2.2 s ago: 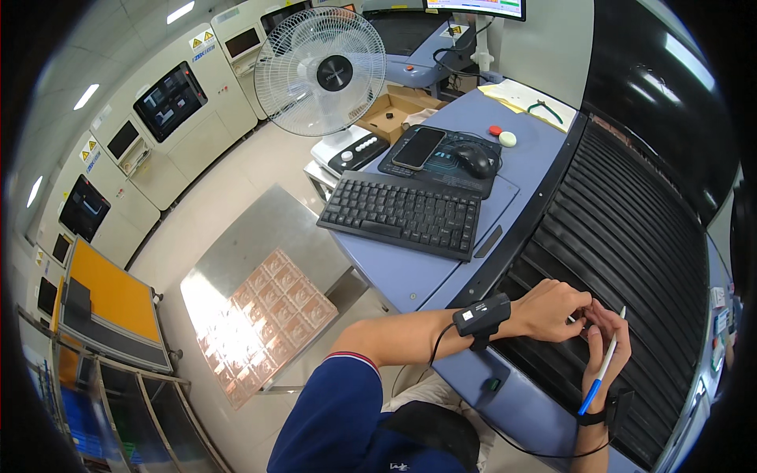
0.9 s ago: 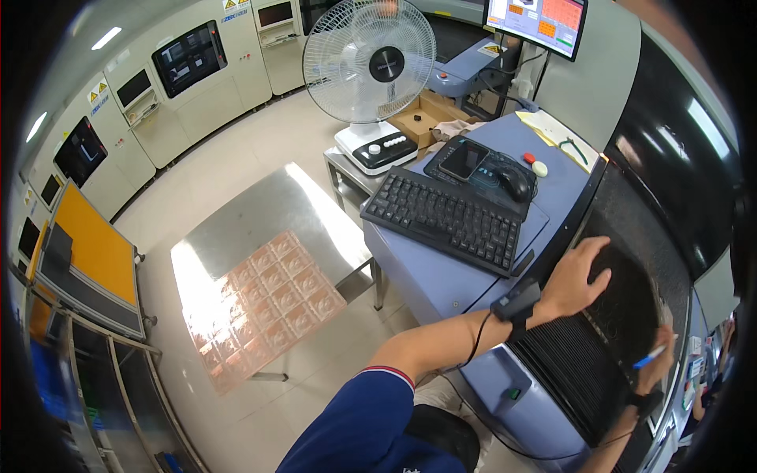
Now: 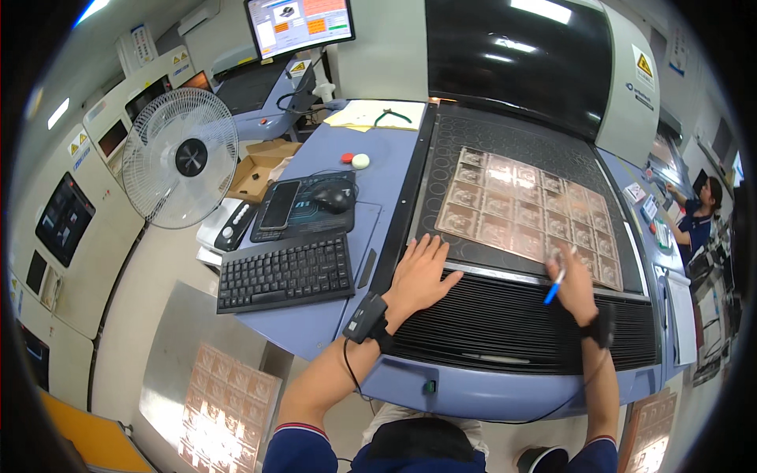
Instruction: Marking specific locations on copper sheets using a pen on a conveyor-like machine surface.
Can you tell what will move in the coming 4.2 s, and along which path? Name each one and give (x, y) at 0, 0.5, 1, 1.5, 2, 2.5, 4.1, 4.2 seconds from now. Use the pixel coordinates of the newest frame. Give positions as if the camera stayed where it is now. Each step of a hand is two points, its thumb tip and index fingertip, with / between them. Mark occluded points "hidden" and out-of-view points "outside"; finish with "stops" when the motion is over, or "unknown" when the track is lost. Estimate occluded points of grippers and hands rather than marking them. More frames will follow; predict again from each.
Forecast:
white pen with blue cap: (558, 278) (539, 306) (538, 298) (507, 317) (496, 323) (491, 325) (547, 312) (543, 312)
patterned copper sheet: (532, 214) (527, 224) (524, 224) (528, 161) (528, 161) hidden hidden hidden
left hand: (458, 272)/(443, 240) (394, 301)/(383, 273) (318, 290)/(307, 274) (477, 286)/(480, 274) (472, 291)/(472, 280) (467, 292)/(466, 281) (510, 344)/(510, 331) (509, 346)/(509, 336)
right hand: (550, 264)/(557, 249) (527, 291)/(539, 280) (528, 284)/(538, 271) (493, 297)/(494, 279) (482, 303)/(482, 288) (479, 306)/(479, 292) (516, 308)/(502, 279) (512, 312)/(496, 284)

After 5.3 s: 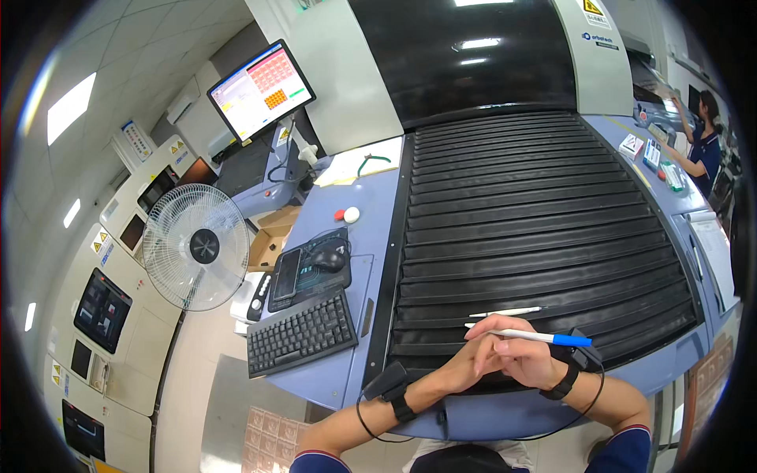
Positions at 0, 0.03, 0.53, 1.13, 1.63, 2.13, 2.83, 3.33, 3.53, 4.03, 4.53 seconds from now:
white pen with blue cap: (538, 337) (537, 337) (530, 325) (528, 332) (510, 375) (506, 395) (467, 339) (472, 342) (505, 353) (591, 258) (595, 252)
left hand: (511, 354)/(518, 346) (510, 354)/(518, 346) (508, 362)/(514, 342) (507, 354)/(512, 355) (480, 364)/(534, 338) (513, 367)/(531, 384) (401, 291)/(468, 260) (424, 287)/(484, 276) (460, 299)/(510, 295) (446, 280)/(440, 278) (433, 278)/(428, 277)
right hand: (498, 344)/(467, 335) (496, 346)/(466, 336) (509, 337)/(471, 316) (494, 342)/(464, 338) (479, 387)/(449, 357) (462, 402)/(449, 388) (475, 355)/(484, 295) (472, 357)/(479, 306) (479, 356)/(478, 315) (573, 249)/(569, 237) (580, 254)/(577, 222)

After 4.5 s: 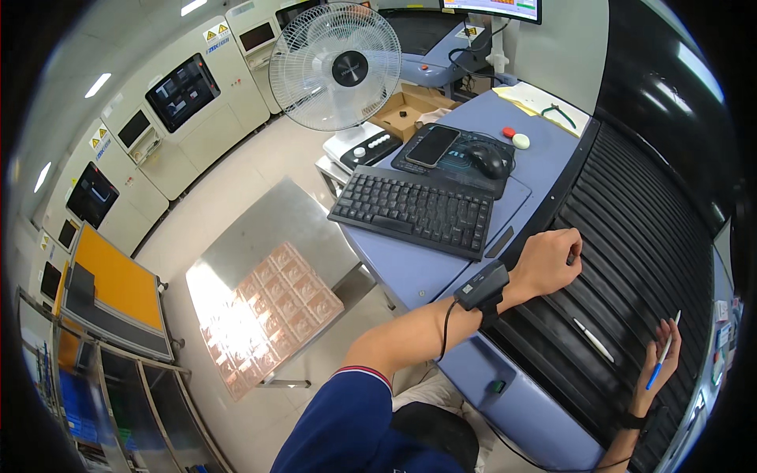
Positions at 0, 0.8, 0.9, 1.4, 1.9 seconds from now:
white pen with blue cap: (664, 352) (665, 355) (662, 358) (660, 349) (625, 434)
patterned copper sheet: hidden (632, 228) (630, 249) (645, 256) (478, 292)
left hand: (575, 256)/(572, 252) (572, 259)/(566, 218) (571, 260)/(565, 217) (595, 222)/(580, 196) (387, 317)/(372, 273)
right hand: (656, 343)/(672, 318) (673, 332)/(680, 315) (666, 333)/(678, 316) (655, 337)/(666, 318) (627, 419)/(618, 407)

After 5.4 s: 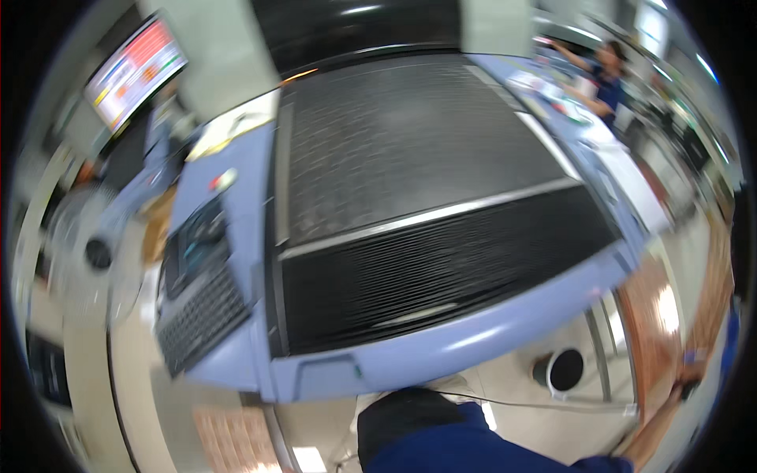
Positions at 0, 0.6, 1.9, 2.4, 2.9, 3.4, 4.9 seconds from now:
white pen with blue cap: (694, 357) (689, 342) (413, 249) (374, 258) (399, 278) stops
patterned copper sheet: (712, 290) (655, 157) (409, 164) (413, 157) (413, 157) hidden hidden
left hand: (292, 468)/(293, 469) (187, 376)/(201, 366) (197, 351)/(189, 348) (337, 263)/(336, 249) (369, 293)/(369, 279) (368, 292)/(364, 282) (356, 292)/(355, 277)

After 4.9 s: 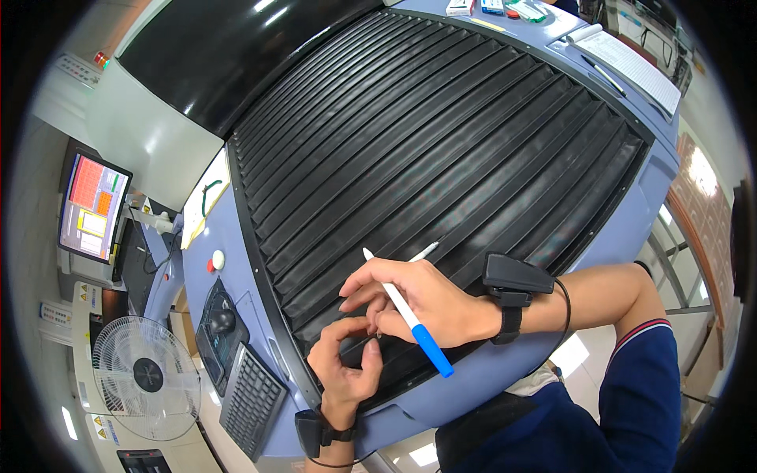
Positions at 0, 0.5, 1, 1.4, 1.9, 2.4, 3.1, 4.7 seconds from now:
left hand: (368, 336)/(359, 323) (364, 329)/(351, 316) (364, 327)/(354, 313) (366, 329)/(356, 312) (368, 327)/(357, 311) (376, 329)/(360, 308) (368, 328)/(359, 307) (376, 324)/(363, 302)

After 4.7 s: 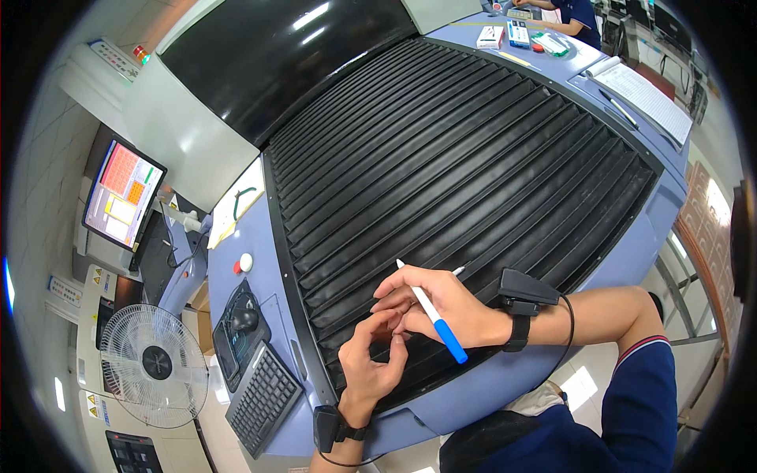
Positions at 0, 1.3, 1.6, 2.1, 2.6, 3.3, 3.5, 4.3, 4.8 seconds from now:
white pen with blue cap: (431, 311) (434, 310) (433, 308) (451, 209) (446, 221) (499, 137) (468, 215) (437, 273) (442, 271)
patterned copper sheet: hidden hidden (302, 104) (302, 104) (392, 191) (408, 153) (371, 200) (389, 197) (369, 187)
left hand: (398, 332)/(388, 310) (399, 333)/(394, 311) (391, 334)/(387, 311) (316, 306)/(289, 288) (303, 299)/(290, 289) (371, 295)/(329, 260) (363, 302)/(331, 284) (279, 432)/(262, 427) (229, 346)/(207, 351)
right hand: (402, 316)/(381, 293) (406, 318)/(383, 295) (404, 317)/(379, 295) (428, 209)/(412, 186) (434, 242)/(431, 211) (465, 123)/(446, 133) (431, 215)/(419, 217) (411, 282)/(441, 253) (416, 268)/(416, 236)

